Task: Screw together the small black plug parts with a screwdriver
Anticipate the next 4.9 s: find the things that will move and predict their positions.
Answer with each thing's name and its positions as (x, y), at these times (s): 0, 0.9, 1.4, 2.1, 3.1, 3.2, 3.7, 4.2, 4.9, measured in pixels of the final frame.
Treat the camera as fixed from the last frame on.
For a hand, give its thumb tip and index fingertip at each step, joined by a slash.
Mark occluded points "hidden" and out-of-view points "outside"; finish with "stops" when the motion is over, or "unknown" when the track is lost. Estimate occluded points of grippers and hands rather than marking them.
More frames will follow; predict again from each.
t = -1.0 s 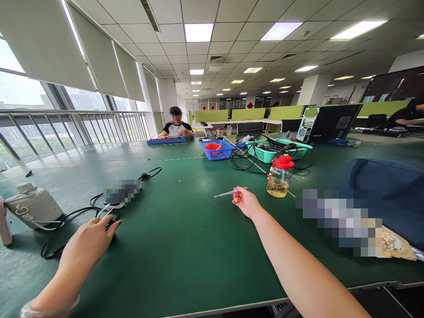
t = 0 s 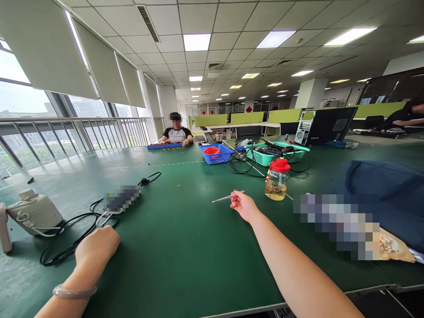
small clear-handled screwdriver: (227, 198) (226, 198) (222, 197) (211, 210) (209, 218) stops
right hand: (233, 189)/(234, 193) (232, 189)/(232, 193) (227, 189)/(227, 194) (210, 209)/(210, 213) (207, 219)/(206, 223) (207, 221)/(207, 224) (207, 223)/(207, 226) (204, 221)/(209, 226) (203, 219)/(208, 224)

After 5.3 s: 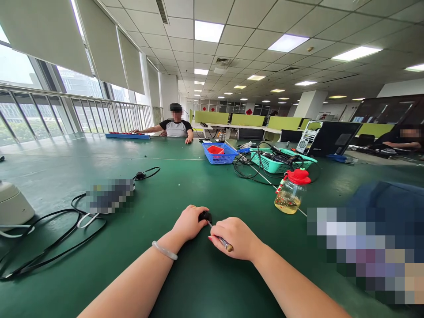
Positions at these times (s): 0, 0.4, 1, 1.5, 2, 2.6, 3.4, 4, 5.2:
small clear-handled screwdriver: (220, 236) (220, 237) (221, 232) (220, 232) (223, 228) (228, 214) (227, 211) stops
right hand: (212, 235)/(219, 241) (211, 236)/(217, 241) (213, 230)/(218, 236) (212, 231)/(217, 236) (214, 228)/(218, 233) (223, 208)/(226, 217) (233, 202)/(228, 206) stops

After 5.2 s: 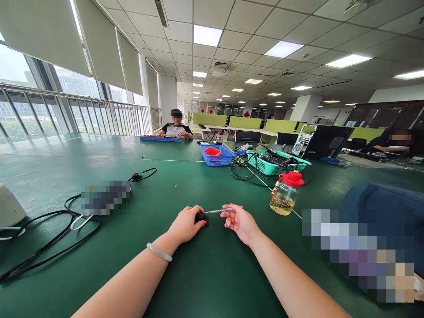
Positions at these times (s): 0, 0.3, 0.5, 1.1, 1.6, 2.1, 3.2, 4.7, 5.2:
small black plug insert: hidden hidden hidden hidden hidden hidden (206, 221) (200, 212) (204, 211)
left hand: (205, 222)/(204, 215) (204, 222)/(204, 216) (204, 222)/(204, 215) (204, 222)/(205, 215) (204, 222)/(206, 215) (204, 222)/(204, 214) (204, 223)/(204, 215) (204, 223)/(203, 211) (204, 223)/(204, 205)
right hand: (229, 203)/(224, 207) (228, 204)/(222, 208) (227, 205)/(223, 207) (228, 202)/(228, 204) (228, 202)/(228, 204) (229, 202)/(230, 204) (230, 202)/(230, 205) (228, 205)/(228, 207) (233, 202)/(234, 205)

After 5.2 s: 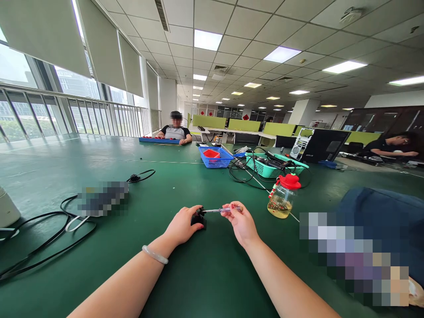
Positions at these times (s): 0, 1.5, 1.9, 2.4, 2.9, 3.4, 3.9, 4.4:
small clear-handled screwdriver: (222, 210) (220, 217) (216, 221) (220, 218) (220, 217) (229, 207) (228, 208) (225, 213)
small black plug insert: (201, 213) (212, 212) (212, 212) (212, 212) (212, 212) (212, 212) (212, 212) (206, 217)
left hand: (202, 225)/(202, 206) (201, 229)/(204, 214) (203, 231)/(204, 216) (204, 231)/(204, 217) (205, 225)/(206, 214) (191, 217)/(193, 212) (206, 225)/(206, 214) (197, 222)/(199, 215)
right hand: (230, 204)/(231, 207) (220, 209)/(221, 211) (215, 218)/(215, 219) (220, 217)/(218, 216) (221, 213)/(220, 214) (232, 201)/(231, 202) (231, 203)/(229, 203) (229, 204)/(227, 205)

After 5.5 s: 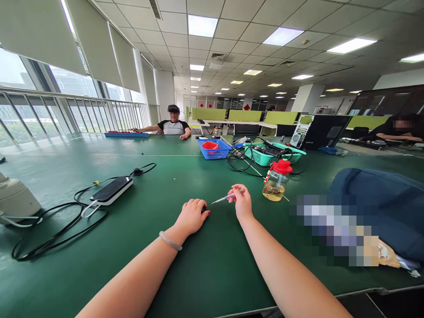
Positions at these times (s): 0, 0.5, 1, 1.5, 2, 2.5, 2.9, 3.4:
black plug housing: (203, 209) (144, 236) (93, 248) (93, 248) (95, 246) (93, 246) (92, 246) (91, 252)
small black plug insert: hidden hidden hidden (75, 242) (83, 241) stops
left hand: (208, 211)/(207, 209) (148, 233)/(148, 230) unknown

